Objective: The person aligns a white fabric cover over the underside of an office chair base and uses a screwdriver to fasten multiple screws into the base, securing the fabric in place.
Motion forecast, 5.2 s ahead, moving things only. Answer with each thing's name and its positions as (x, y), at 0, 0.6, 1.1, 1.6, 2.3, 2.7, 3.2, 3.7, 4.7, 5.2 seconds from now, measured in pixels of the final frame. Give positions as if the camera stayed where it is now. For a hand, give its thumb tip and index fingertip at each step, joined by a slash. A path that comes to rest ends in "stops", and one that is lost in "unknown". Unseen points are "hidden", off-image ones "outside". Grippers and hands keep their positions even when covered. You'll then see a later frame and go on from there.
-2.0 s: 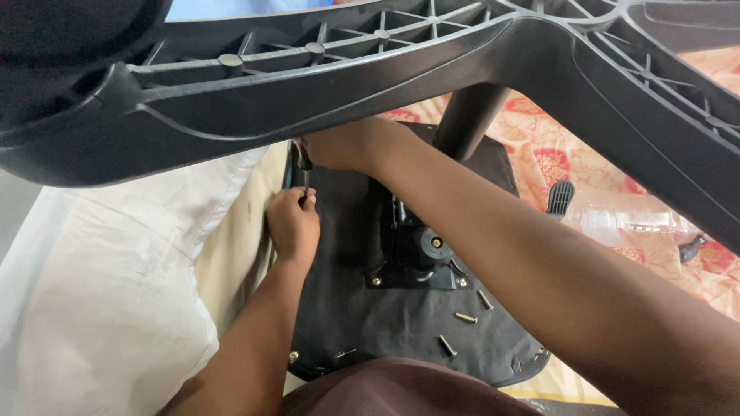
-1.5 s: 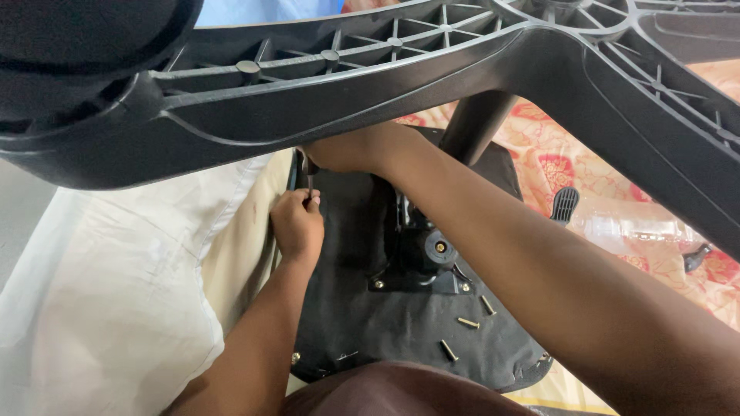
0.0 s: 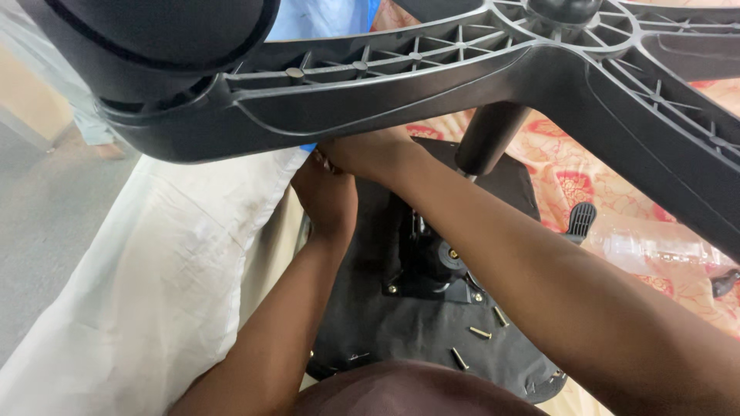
black-handled screwdriver: (326, 164) (325, 158) (318, 147) (322, 145) (329, 179) (332, 180) (327, 185) (326, 185) (326, 168) (329, 148)
brass-coloured screw: (330, 209) (331, 214) (329, 210) (327, 211) hidden hidden hidden hidden (331, 232) (332, 217)
left hand: (347, 141)/(329, 126) (346, 151)/(332, 145) (336, 149)/(318, 136) (342, 152)/(312, 123) (354, 176)/(333, 159) (342, 172)/(332, 164) (343, 174)/(333, 166) (349, 183)/(331, 169) (346, 173)/(323, 150) (342, 161)/(322, 151)
right hand: (321, 130)/(321, 128) (323, 144)/(331, 128) (330, 139)/(326, 127) (337, 134)/(336, 113) (337, 164)/(343, 153) (340, 183)/(332, 168) (331, 188)/(337, 175) (337, 179)/(338, 170) (329, 161)/(332, 146) (339, 144)/(336, 126)

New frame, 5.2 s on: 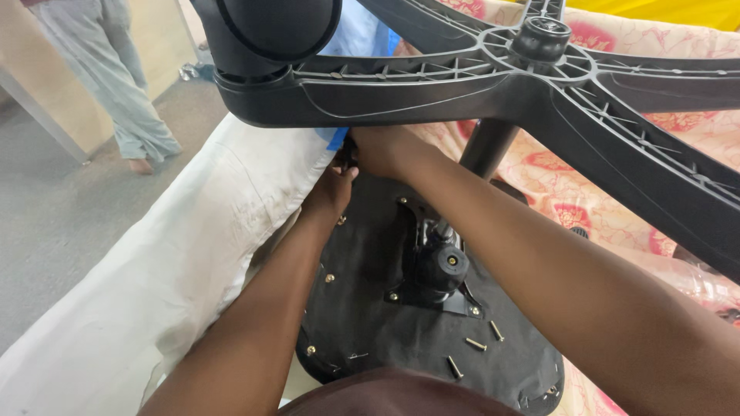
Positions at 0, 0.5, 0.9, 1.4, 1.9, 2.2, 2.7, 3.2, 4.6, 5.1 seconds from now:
black-handled screwdriver: (347, 158) (350, 170) (345, 166) (345, 164) (345, 160) (343, 163) (346, 164) (350, 169) (350, 173) (349, 183)
left hand: (356, 173)/(339, 163) (365, 179)/(354, 166) (354, 177)/(345, 160) (364, 162)/(357, 151) (361, 166)/(343, 144) (366, 170)/(346, 149) (371, 165)/(357, 166) (371, 170)/(353, 148) (361, 175)/(358, 168) (359, 171)/(356, 159)
right hand: (358, 151)/(357, 137) (354, 175)/(364, 170) (343, 155)/(348, 149) (343, 141)/(347, 133) (347, 157)/(350, 133) (352, 144)/(360, 140) (350, 157)/(349, 135) (346, 139)/(349, 128) (356, 157)/(357, 149) (357, 167)/(360, 155)

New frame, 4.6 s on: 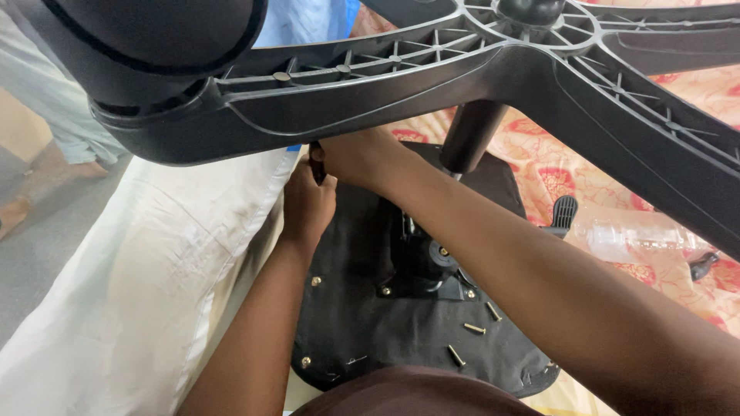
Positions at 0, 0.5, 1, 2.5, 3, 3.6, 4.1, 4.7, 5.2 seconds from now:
left hand: (332, 168)/(327, 161) (329, 166)/(323, 151) (329, 164)/(320, 152) (337, 165)/(322, 157) (338, 166)/(323, 158) (320, 176)/(306, 147) (327, 166)/(321, 157) stops
right hand: (321, 152)/(322, 141) (325, 162)/(326, 147) (321, 173)/(309, 131) (316, 151)/(320, 129) (320, 159)/(327, 136) (311, 163)/(312, 148) (312, 166)/(309, 143) (319, 167)/(322, 154) (320, 169)/(325, 143)

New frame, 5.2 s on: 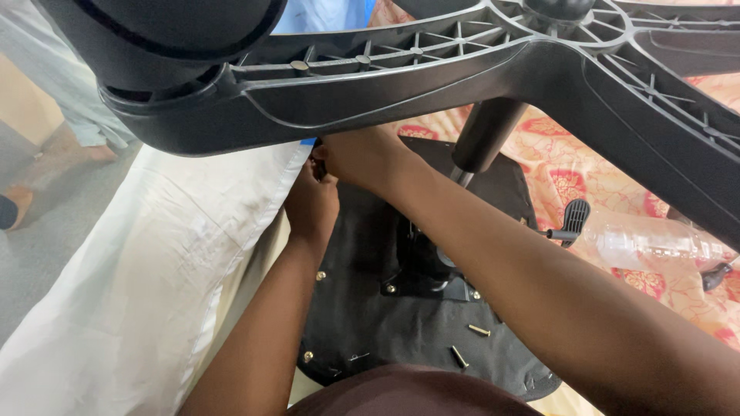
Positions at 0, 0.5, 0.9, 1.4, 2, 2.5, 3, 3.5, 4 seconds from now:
black-handled screwdriver: (319, 168) (322, 161) (321, 162) (323, 161) (318, 157) (323, 163) (333, 161) (323, 169) (326, 164)
left hand: (336, 163)/(323, 155) (337, 159)/(317, 143) (336, 161)/(325, 156) (340, 167)/(324, 151) (326, 157)/(307, 139) (339, 168)/(330, 158) (349, 165)/(327, 146) (335, 169)/(339, 160) (343, 166)/(329, 163)
right hand: (326, 167)/(331, 140) (322, 149)/(326, 135) (316, 138)/(319, 127) (323, 145)/(324, 138) (325, 144)/(326, 135) (320, 155)/(324, 127) (323, 138)/(326, 118) (330, 142)/(325, 122) (317, 129)/(323, 129)

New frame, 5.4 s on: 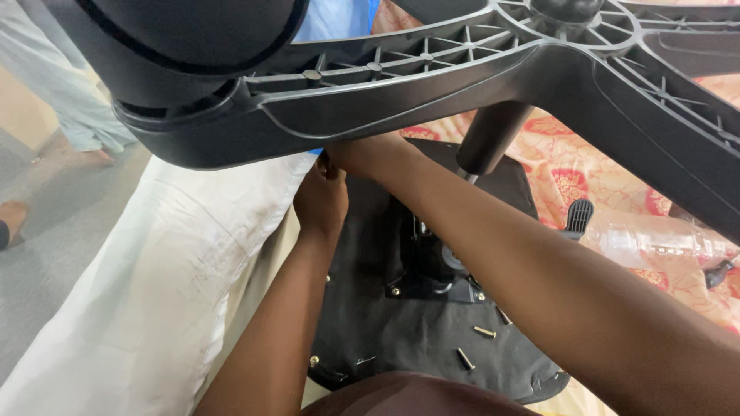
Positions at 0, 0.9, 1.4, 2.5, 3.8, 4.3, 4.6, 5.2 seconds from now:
black-handled screwdriver: (327, 165) (319, 170) (324, 170) (329, 171) (328, 170) (344, 161) (353, 167) (344, 180)
left hand: (342, 154)/(333, 161) (331, 168)/(328, 158) (339, 161)/(329, 166) (350, 167)/(336, 164) (346, 171)/(329, 165) (344, 175)/(339, 165) (325, 203)/(329, 175) (334, 240)/(324, 212)
right hand: (327, 165)/(333, 139) (313, 162)/(313, 139) (334, 158)/(333, 141) (338, 145)/(336, 140) (333, 165)/(337, 146) (344, 155)/(350, 139) (361, 161)/(377, 155) (328, 170)/(331, 132)

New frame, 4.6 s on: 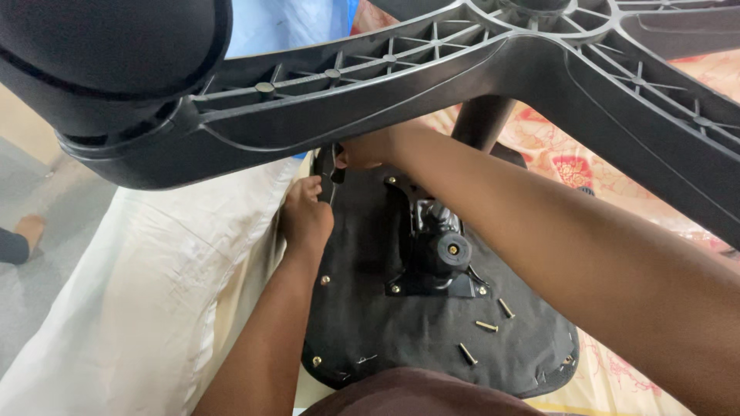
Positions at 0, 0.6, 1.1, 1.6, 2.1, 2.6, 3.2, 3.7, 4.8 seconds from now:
black-handled screwdriver: (339, 168) (331, 181) (402, 165) (469, 184) (507, 215) (527, 228) (531, 235) (588, 240) (619, 283)
brass-coloured screw: (487, 326) (487, 326) (487, 326) (487, 326) (493, 317) (498, 310) (489, 308) (517, 312) (573, 340)
left hand: (315, 205)/(319, 176) (328, 241)/(317, 213) (363, 257)/(366, 240) (435, 306)/(437, 283) (474, 293)/(467, 292) (485, 300)/(475, 299) (477, 296)/(469, 291) (494, 301)/(485, 297) (535, 325)/(530, 318)
right hand: (346, 161)/(363, 155) (313, 171)/(316, 134) (390, 160)/(419, 143) (463, 164)/(478, 143) (497, 208)/(531, 197) (511, 230)/(529, 204) (521, 237)/(529, 210) (590, 228)/(596, 215) (616, 270)/(625, 257)

